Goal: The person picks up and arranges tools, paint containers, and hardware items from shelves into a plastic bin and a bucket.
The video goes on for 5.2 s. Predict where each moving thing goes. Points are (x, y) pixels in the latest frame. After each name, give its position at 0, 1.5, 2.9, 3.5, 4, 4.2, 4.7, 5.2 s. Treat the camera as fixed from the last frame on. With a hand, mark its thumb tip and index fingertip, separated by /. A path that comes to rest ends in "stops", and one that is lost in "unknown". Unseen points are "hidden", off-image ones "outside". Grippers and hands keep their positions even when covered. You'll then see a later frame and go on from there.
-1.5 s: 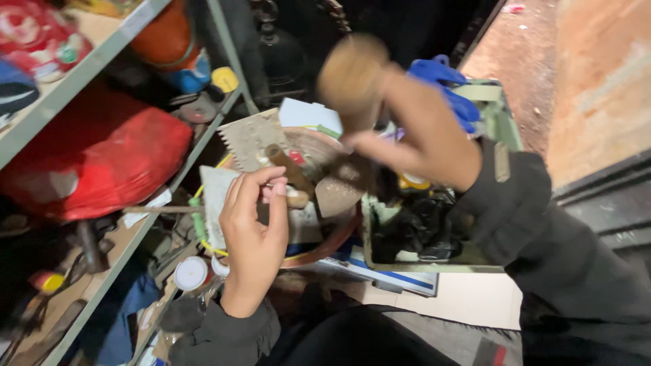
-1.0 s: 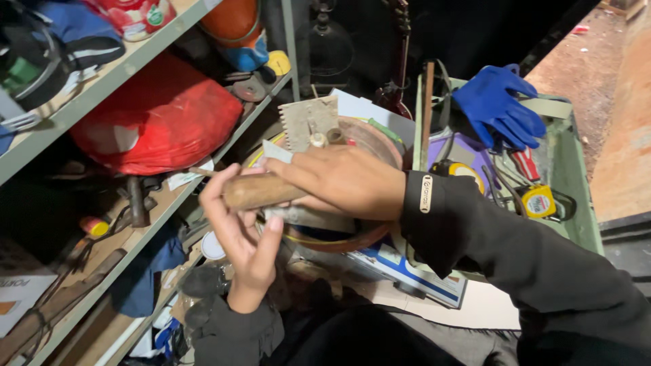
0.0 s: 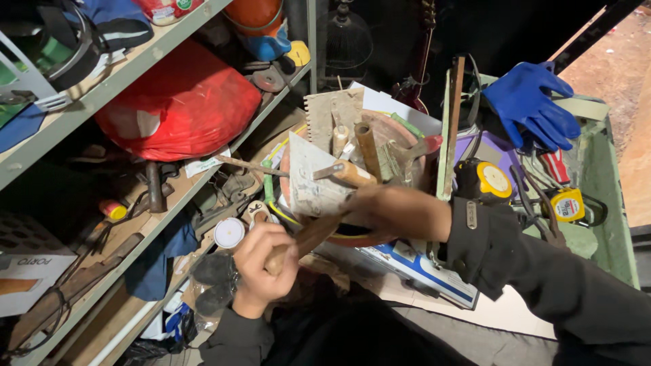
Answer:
wooden-handled chisel: (308, 238) (314, 141) stops
rusty metal pincers: (534, 200) (545, 207) (388, 174) (334, 188) (358, 188) stops
large black and yellow tape measure: (485, 180) (485, 180) (485, 180) (460, 166) (462, 163) (471, 156) (392, 173) (382, 173)
left hand: (295, 249)/(292, 243) (428, 192)/(436, 175) (386, 184)/(377, 145) (400, 198)/(394, 183) (434, 198)/(435, 179) (430, 191)/(431, 168) (355, 180)/(360, 167) (369, 196)/(371, 194)
right hand: (362, 234)/(343, 219) (529, 164)/(521, 149) (363, 202)/(363, 161) (449, 172)/(464, 154) (437, 195)/(462, 144) (451, 174)/(461, 134) (370, 214)/(385, 152) (375, 199)/(388, 153)

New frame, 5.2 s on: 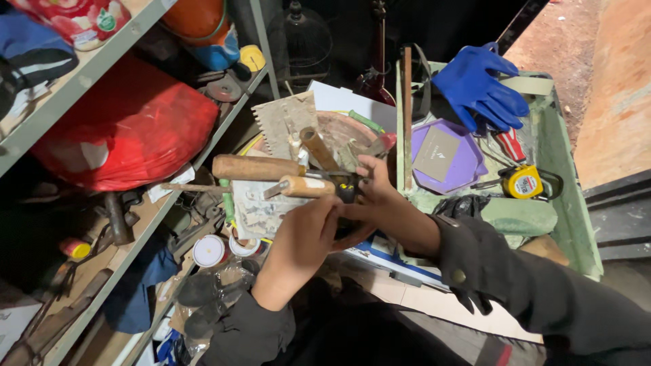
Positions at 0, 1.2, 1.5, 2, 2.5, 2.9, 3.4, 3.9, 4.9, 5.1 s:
large black and yellow tape measure: (345, 187) (344, 208) stops
small yellow tape measure: (524, 183) (494, 182) (473, 172) (329, 181) (327, 215) (310, 218) stops
black plastic bag: (460, 208) (460, 208) (460, 208) (460, 208) (460, 208) (460, 208) (458, 236) (435, 231) (413, 202) (411, 189)
left hand: (335, 210)/(338, 208) (417, 230)/(417, 219) (419, 204)/(414, 178) (319, 195)/(319, 171) (317, 211)/(323, 201) (379, 212)/(378, 207) (422, 251)/(445, 219) (397, 231)/(402, 211) (387, 192)/(401, 176) (385, 171)/(400, 156)
right hand: (344, 211)/(354, 162) (481, 189)/(493, 170) (478, 178)/(472, 158) (368, 203)/(354, 172) (375, 223)/(361, 204) (421, 230)/(407, 214) (495, 188)/(483, 176) (466, 188)/(459, 175) (438, 238)/(426, 191) (413, 214)/(402, 188)

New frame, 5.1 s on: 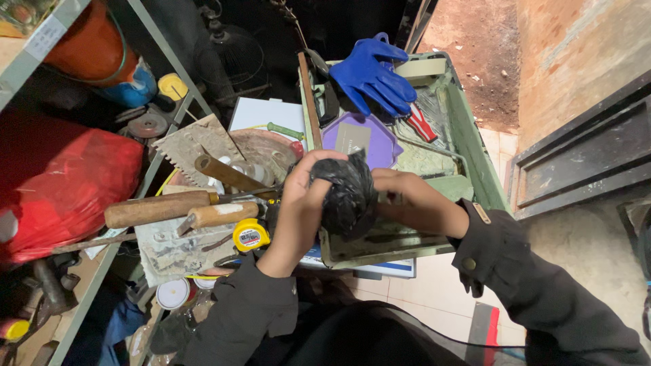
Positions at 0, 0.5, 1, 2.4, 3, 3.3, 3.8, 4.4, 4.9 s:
black plastic bag: (348, 195) (346, 177) (350, 179) (378, 208) (403, 212) (403, 203) (414, 210) (406, 202) (382, 190)
left hand: (331, 177)/(342, 160) (290, 168)/(283, 152) (284, 182)/(278, 152) (372, 226)/(363, 212) (377, 237)/(379, 208) (361, 219)/(371, 197) (403, 223)/(391, 189) (361, 232)/(386, 208) (362, 237)/(366, 230)
right hand: (368, 213)/(353, 189) (417, 198)/(392, 183) (422, 187)/(405, 178) (376, 307)/(372, 297) (429, 225)/(453, 214) (442, 229)/(454, 197) (437, 230)/(453, 195) (442, 232)/(464, 183) (411, 230)/(409, 216)

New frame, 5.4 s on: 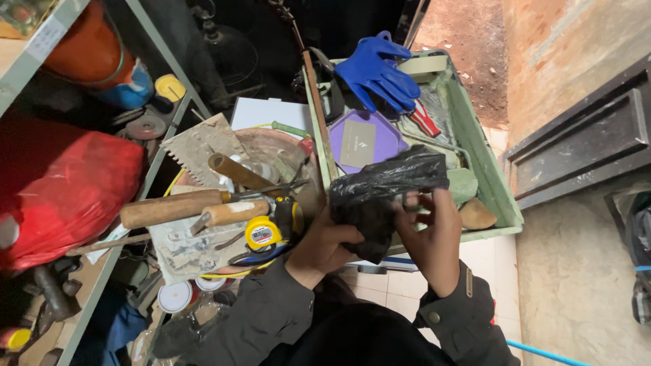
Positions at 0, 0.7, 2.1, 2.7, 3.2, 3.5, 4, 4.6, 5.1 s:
black plastic bag: (384, 195) (318, 195) (155, 359) outside outside outside outside outside (250, 290)
thin metal screwdriver bit: hidden (355, 179) (161, 358) outside outside outside outside hidden hidden
left hand: (366, 239)/(377, 204) (316, 223)/(321, 184) (164, 359)/(149, 343) outside outside outside outside outside (232, 307)/(207, 298)
right hand: (397, 207)/(409, 192) (356, 195)/(353, 164) (196, 342)/(178, 314) outside outside outside outside outside (263, 299)/(254, 264)

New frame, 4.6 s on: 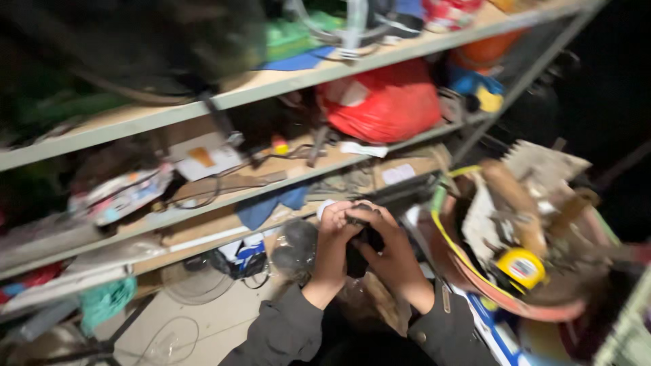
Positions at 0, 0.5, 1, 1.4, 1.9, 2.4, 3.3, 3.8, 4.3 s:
black plastic bag: (361, 234) (505, 250) outside hidden hidden hidden hidden hidden hidden
left hand: (356, 226)/(350, 204) (478, 246)/(483, 225) (596, 306)/(624, 293) (584, 307)/(605, 289) (586, 310)/(601, 290) (587, 310)/(604, 293) (608, 311)/(604, 281) (604, 314)/(609, 290) (600, 312)/(606, 292)
right hand: (359, 247)/(351, 209) (497, 265)/(529, 240) outside outside outside outside outside outside outside

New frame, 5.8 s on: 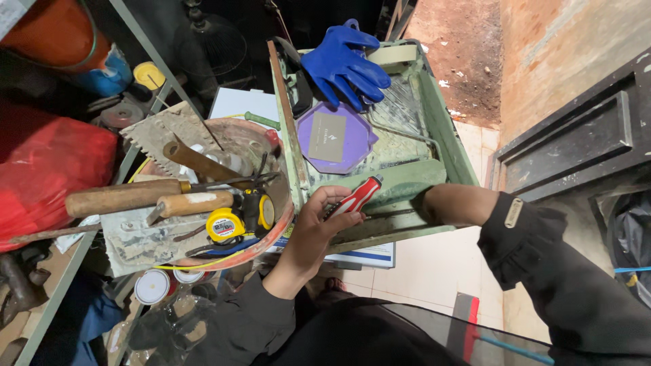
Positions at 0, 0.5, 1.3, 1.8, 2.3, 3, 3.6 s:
red and white screwdriver handle: (355, 198) (340, 204) (202, 267) (52, 355) outside (29, 327) (227, 211)
left hand: (354, 216)/(352, 195) (339, 223)/(335, 198) (185, 270)/(205, 256) (46, 362)/(63, 341) outside (9, 321)/(29, 304) (224, 219)/(233, 204)
right hand: (433, 216)/(431, 217) (432, 215)/(430, 206) (234, 265)/(225, 259) (18, 321)/(5, 321) outside outside (239, 158)/(235, 153)

